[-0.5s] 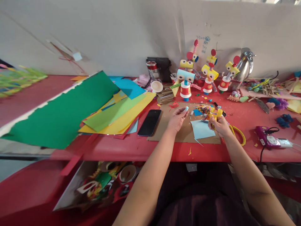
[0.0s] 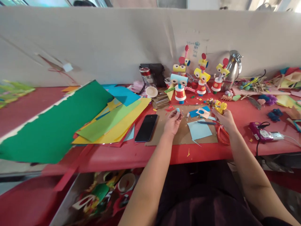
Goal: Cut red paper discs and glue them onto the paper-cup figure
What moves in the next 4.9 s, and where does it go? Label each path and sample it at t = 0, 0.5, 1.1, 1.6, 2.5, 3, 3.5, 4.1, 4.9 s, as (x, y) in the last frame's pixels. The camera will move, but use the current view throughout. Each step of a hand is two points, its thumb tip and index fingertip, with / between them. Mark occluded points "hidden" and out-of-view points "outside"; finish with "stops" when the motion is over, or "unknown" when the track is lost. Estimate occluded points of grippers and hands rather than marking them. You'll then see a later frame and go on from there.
yellow hot glue gun: (220, 107) (229, 111) stops
left hand: (181, 111)/(177, 111) (178, 112)/(175, 112) (159, 111)/(163, 111) (166, 118)/(168, 112) (173, 122)/(173, 123) (173, 120)/(174, 121) (96, 177)/(96, 167) (116, 142)/(117, 138) (107, 139)/(106, 137)
right hand: (210, 108)/(212, 113) (228, 113)/(231, 110) (217, 140)/(213, 140) (216, 139)/(213, 140) (215, 139)/(212, 140) (216, 139)/(212, 141) (215, 139)/(213, 140) stops

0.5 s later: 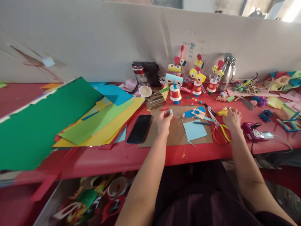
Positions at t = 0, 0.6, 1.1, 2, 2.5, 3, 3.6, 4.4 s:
left hand: (172, 113)/(170, 112) (153, 111)/(157, 112) (160, 119)/(162, 113) (167, 123)/(168, 124) (167, 121)/(169, 122) (80, 184)/(80, 173) (104, 144)/(105, 140) (93, 141)/(93, 140)
right hand: (223, 114)/(225, 111) (211, 140)/(208, 141) (210, 140)/(207, 141) (210, 140)/(206, 141) (210, 140)/(207, 142) (210, 140)/(208, 140) stops

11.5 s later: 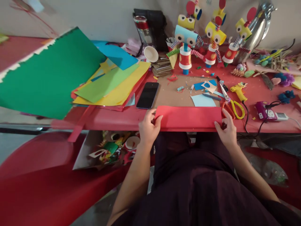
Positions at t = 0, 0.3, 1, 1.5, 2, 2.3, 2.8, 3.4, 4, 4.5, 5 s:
red paper sheet: (188, 118) (188, 118) (189, 117) (190, 117) (187, 117) (187, 117) (188, 117) (193, 116) (188, 113) (185, 129) (212, 116)
left hand: (160, 116)/(156, 111) (160, 114)/(156, 106) (160, 115)/(163, 110) (160, 115)/(163, 111) (165, 119)/(163, 112) (170, 121)/(175, 111) (181, 136)/(185, 122) (179, 115)/(180, 105) (174, 119)/(172, 119) (168, 133)/(165, 130) (182, 138)/(180, 139)
right hand: (216, 121)/(219, 111) (216, 120)/(212, 117) (215, 117)/(212, 113) (215, 116)/(211, 113) (212, 119)/(199, 114) (207, 123)/(191, 124) (211, 124)/(194, 125) (222, 128)/(209, 122) (199, 127)/(202, 117) (179, 139)/(179, 140) (183, 136)/(184, 137)

